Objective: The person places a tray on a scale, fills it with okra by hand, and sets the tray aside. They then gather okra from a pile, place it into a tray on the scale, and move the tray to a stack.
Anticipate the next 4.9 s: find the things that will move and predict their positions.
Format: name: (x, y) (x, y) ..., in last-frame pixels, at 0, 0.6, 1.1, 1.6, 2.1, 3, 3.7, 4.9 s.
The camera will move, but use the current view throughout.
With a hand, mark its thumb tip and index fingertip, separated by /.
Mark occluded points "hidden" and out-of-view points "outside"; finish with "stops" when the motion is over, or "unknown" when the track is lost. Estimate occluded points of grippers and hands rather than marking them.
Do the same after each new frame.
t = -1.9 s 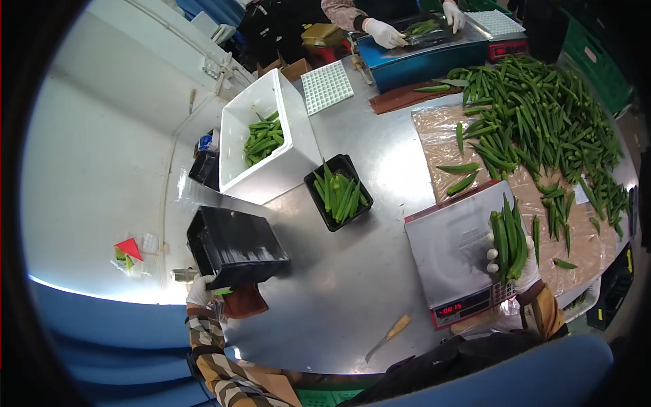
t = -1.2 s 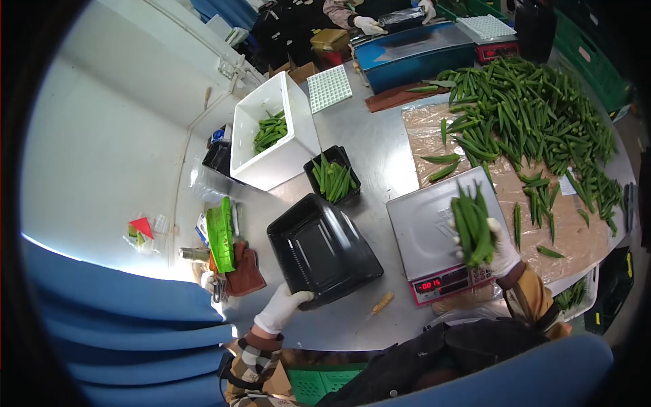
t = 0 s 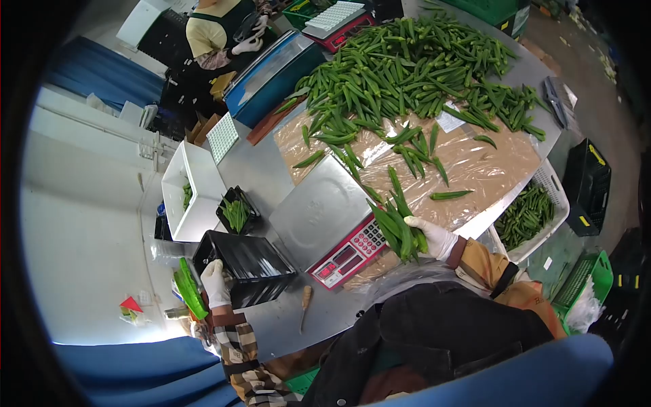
bunch of okra pods: (399, 226) (357, 211) (318, 221) stops
okra pod: (450, 194) (450, 194) (450, 194) (439, 190) (409, 193) (358, 215) hidden hidden
left hand: (216, 258)/(220, 261) (340, 227)/(338, 227) (290, 251)/(285, 242) (307, 254)/(300, 249) (333, 208)/(322, 207) (315, 226)/(321, 228) (295, 345)/(293, 348) (268, 279)/(276, 276)
right hand: (405, 219)/(387, 223) (364, 199)/(348, 205) (362, 201)/(351, 191) (440, 201)/(439, 190) (411, 204)/(411, 196) (357, 232)/(352, 228) (395, 196)/(397, 174) (399, 227)/(394, 222)

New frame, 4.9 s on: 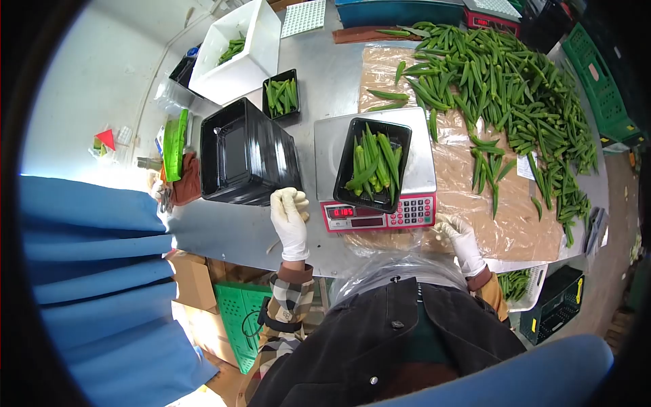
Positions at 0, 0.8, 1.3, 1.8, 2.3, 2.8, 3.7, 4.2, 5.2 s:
black plastic tray: (372, 165) (380, 153) (341, 69) (332, 63) (332, 63) (332, 63) (332, 63) (332, 63) hidden
black plastic tray: hidden hidden hidden hidden hidden (198, 128) (386, 160) stops
bunch of okra pods: (373, 163) (380, 151) (342, 71) (333, 63) (333, 63) (333, 63) (333, 63) (333, 63) hidden
left hand: (286, 192)/(295, 193) (346, 169)/(350, 169) (327, 86)/(326, 87) (245, 139)/(236, 131) (240, 146)/(241, 154) (222, 143)/(218, 146) (446, 110)/(443, 99) (503, 92)/(497, 67) (497, 246)/(503, 227)
right hand: (442, 225)/(438, 216) (440, 217)/(436, 211) (459, 211)/(456, 204) (451, 212)/(448, 206) (471, 215)/(469, 208) (502, 203)/(499, 198) (568, 236)/(568, 237) (516, 107)/(525, 94) (534, 201)/(537, 187)

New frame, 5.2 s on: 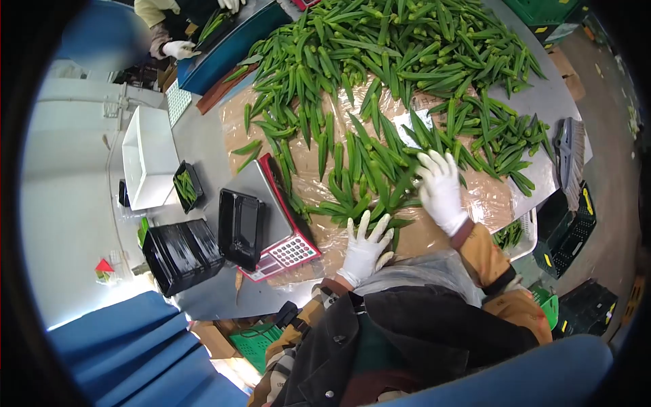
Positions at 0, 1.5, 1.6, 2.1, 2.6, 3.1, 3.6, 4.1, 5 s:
bunch of okra pods: hidden hidden hidden hidden (361, 223) (362, 207) (362, 223) (367, 214) (266, 214)
left hand: (391, 254)/(392, 232) (332, 240)/(331, 233) (337, 242)/(334, 230) (360, 243)/(366, 234) (359, 256)/(361, 247) (338, 209)/(344, 199) (333, 227)/(331, 214) (342, 227)/(344, 221) (206, 244)/(234, 235)
right hand: (423, 186)/(418, 168) (395, 204)/(382, 194) (412, 208)/(397, 195) (428, 199)/(426, 184) (421, 216)/(422, 205) (393, 203)/(391, 195) (395, 248)/(396, 243) (389, 221)/(391, 212) (236, 250)/(234, 240)

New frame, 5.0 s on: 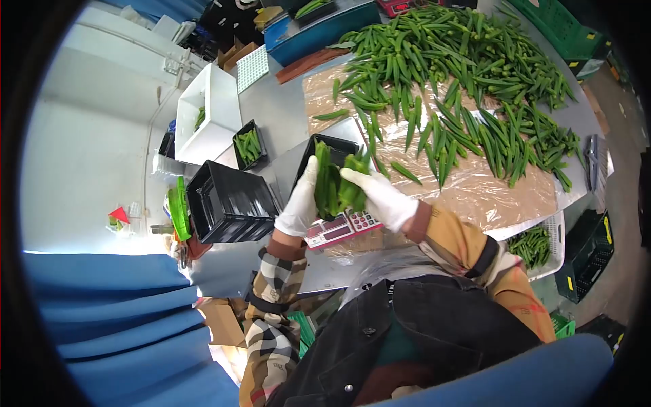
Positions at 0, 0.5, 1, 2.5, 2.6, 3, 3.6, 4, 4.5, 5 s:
bunch of okra pods: (338, 181) (287, 96) stops
left hand: (312, 158)/(340, 161) (261, 175)/(275, 173) (272, 207)/(282, 205) (235, 165)/(226, 157) (217, 190)/(210, 187) (209, 199)/(211, 199) (325, 215)/(322, 205) (407, 188)/(407, 169) (423, 172)/(415, 158) (423, 172)/(415, 157)
right hand: (346, 170)/(339, 167) (419, 177)/(407, 175) (464, 209)/(459, 209) (459, 211)/(459, 214) (459, 211)/(458, 215) (459, 210)/(456, 211) (494, 186)/(497, 179) (475, 165)/(487, 132) (489, 181)/(491, 167) (521, 153)/(526, 140)

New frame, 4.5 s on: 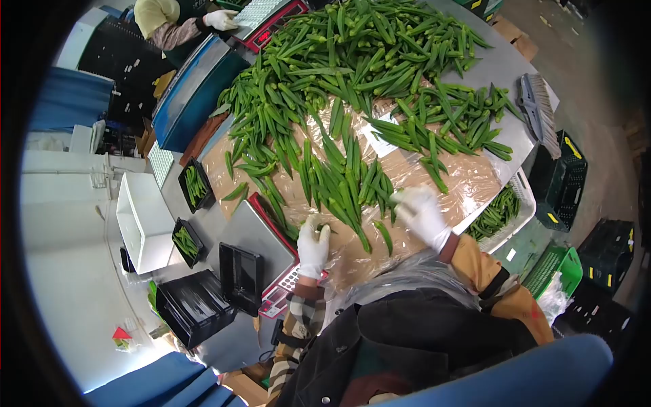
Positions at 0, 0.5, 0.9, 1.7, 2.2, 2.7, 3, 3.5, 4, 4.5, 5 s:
bunch of okra pods: (336, 188) (336, 188) (336, 188) (331, 196) (323, 192) (327, 178) (322, 176) (321, 221) (305, 236) (233, 280) (236, 277)
left hand: (327, 228)/(316, 216) (334, 219)/(320, 208) (356, 214)/(344, 199) (337, 237)/(325, 225) (332, 212)/(318, 199) (345, 187)/(318, 176) (339, 193)/(313, 182) (342, 233)/(334, 225) (317, 260)/(305, 241) (234, 300)/(218, 279) (219, 310)/(211, 303)
right hand: (399, 211)/(396, 195) (433, 155)/(435, 137) (386, 196)/(387, 176) (396, 219)/(395, 195) (393, 202)/(396, 184) (356, 191)/(372, 163) (355, 190)/(370, 165) (358, 190)/(364, 173) (315, 237)/(310, 225) (230, 285)/(231, 272) (377, 250)/(377, 228)

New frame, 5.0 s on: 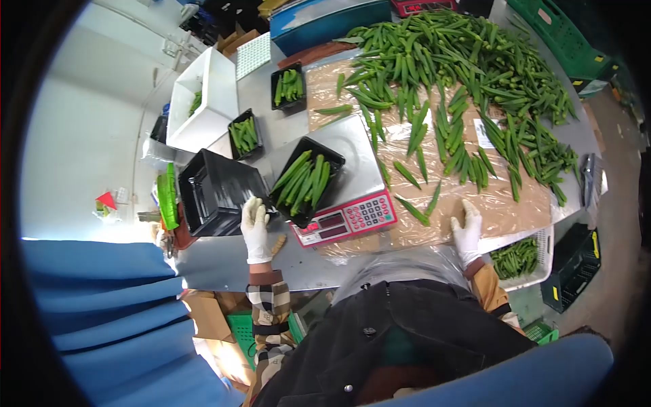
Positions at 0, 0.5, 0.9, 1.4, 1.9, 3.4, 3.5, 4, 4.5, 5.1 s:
black plastic tray: (307, 182) (338, 170) (333, 172) (333, 172) (333, 171) (307, 107) (294, 91) (283, 86) stops
bunch of okra pods: (303, 181) (337, 167) (331, 170) (331, 170) (331, 171) (305, 105) (293, 89) (280, 85) stops
left hand: (262, 206)/(255, 196) (315, 185)/(302, 169) (279, 217)/(273, 210) (267, 223)/(262, 215) (303, 197)/(299, 189) (288, 132)/(291, 130) (283, 114)/(284, 113) (266, 133)/(254, 120) (205, 188)/(206, 188) (345, 197)/(343, 188)
right hand: (452, 219)/(464, 198) (431, 211)/(433, 195) (382, 184)/(367, 166) (435, 218)/(432, 203) (437, 213)/(438, 211) (406, 154)/(401, 136) (410, 162)/(406, 146) (405, 184)/(405, 171) (418, 208)/(420, 196) (462, 169)/(496, 154)

